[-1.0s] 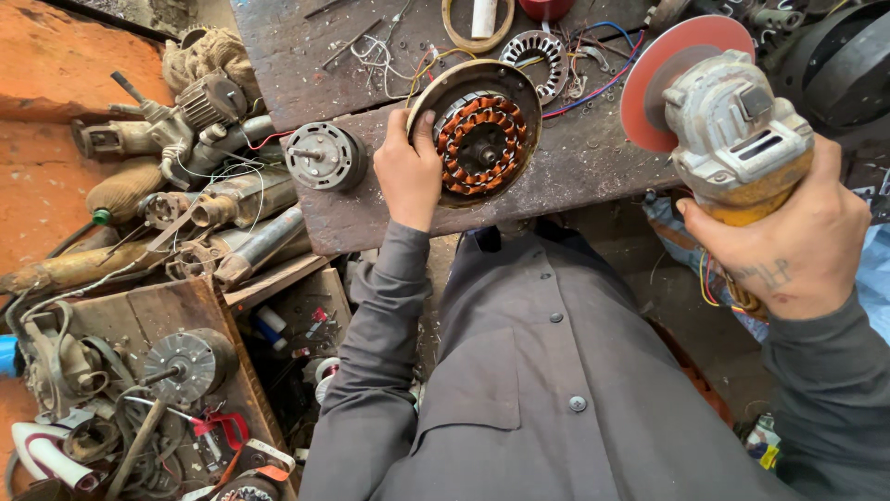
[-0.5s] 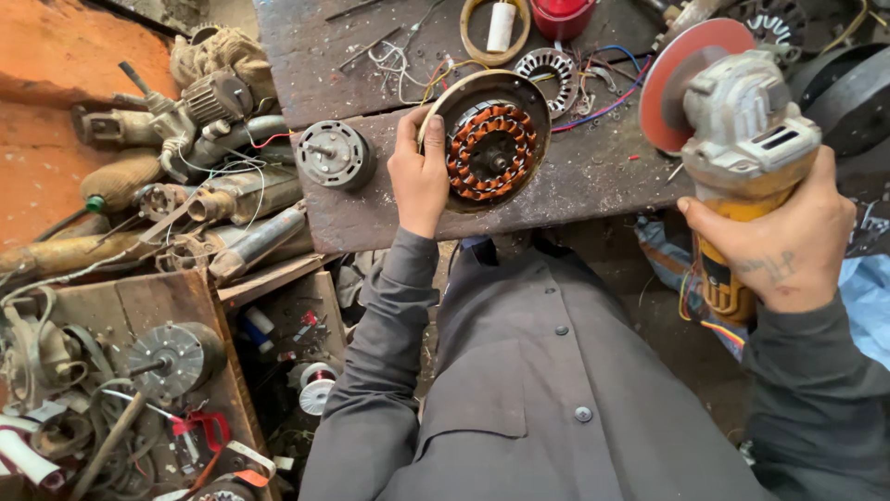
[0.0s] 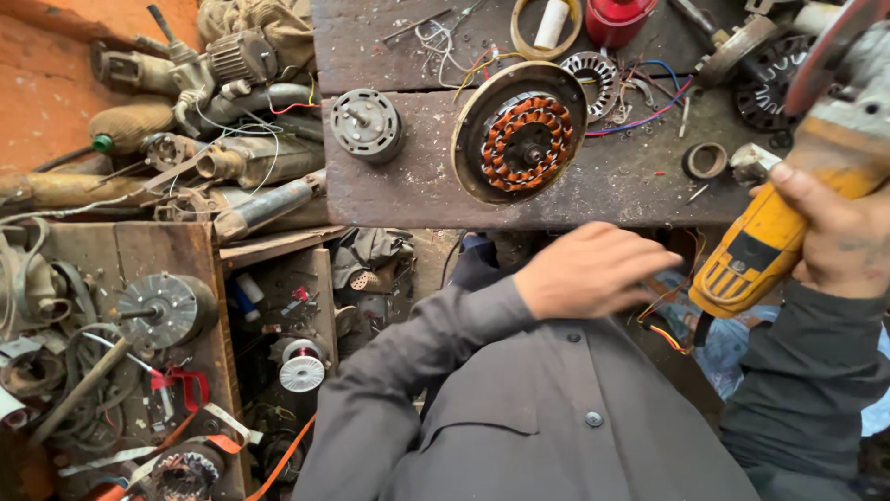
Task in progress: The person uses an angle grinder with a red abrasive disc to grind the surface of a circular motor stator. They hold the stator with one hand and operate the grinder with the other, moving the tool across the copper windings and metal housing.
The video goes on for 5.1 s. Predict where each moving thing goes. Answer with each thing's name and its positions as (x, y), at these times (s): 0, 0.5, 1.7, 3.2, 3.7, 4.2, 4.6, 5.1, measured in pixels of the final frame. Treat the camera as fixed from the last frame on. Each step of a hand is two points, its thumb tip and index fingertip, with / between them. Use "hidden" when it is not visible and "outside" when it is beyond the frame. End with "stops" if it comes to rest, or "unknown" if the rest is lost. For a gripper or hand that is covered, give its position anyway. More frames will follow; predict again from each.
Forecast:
yellow angle grinder with red disc: (804, 174) (886, 247) outside (863, 350) (874, 312) (862, 308) (831, 313) (831, 313)
copper-wound stator in round metal housing: (521, 135) (521, 135) (521, 135) (521, 135) (521, 135) (521, 135) (586, 140) (597, 212)
left hand: (650, 300)/(673, 250) (702, 313)/(763, 293) (679, 349)/(673, 336) (752, 364)/(747, 306) (651, 306)/(650, 290) (473, 255)/(452, 242) (547, 164)/(530, 144) (549, 254)/(542, 234)
right hand: (787, 178)/(804, 159) (882, 209)/(844, 202) outside (753, 298)/(760, 296) (775, 276)/(787, 280) (777, 262)/(809, 274) (796, 302)/(823, 317) (712, 286)/(727, 253)

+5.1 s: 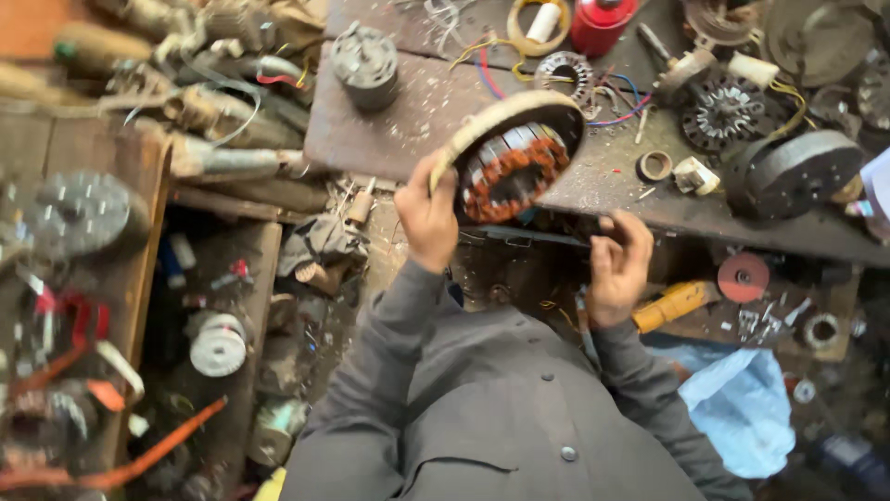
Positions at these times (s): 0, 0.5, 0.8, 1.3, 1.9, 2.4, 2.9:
copper-wound stator in round metal housing: (510, 161) (333, 322) (286, 342) (269, 364) (254, 374) (245, 394) (347, 434)
left hand: (451, 169)/(450, 154) (275, 360)/(269, 326) (253, 375)/(235, 345) (191, 412)/(236, 360) (159, 468)/(172, 397) outside/(133, 457) outside
right hand: (602, 246)/(618, 219) (407, 269)/(381, 241) (324, 291)/(296, 249) (308, 293)/(286, 294) (325, 291)/(302, 301) (306, 303)/(292, 310) (392, 344)/(358, 317)

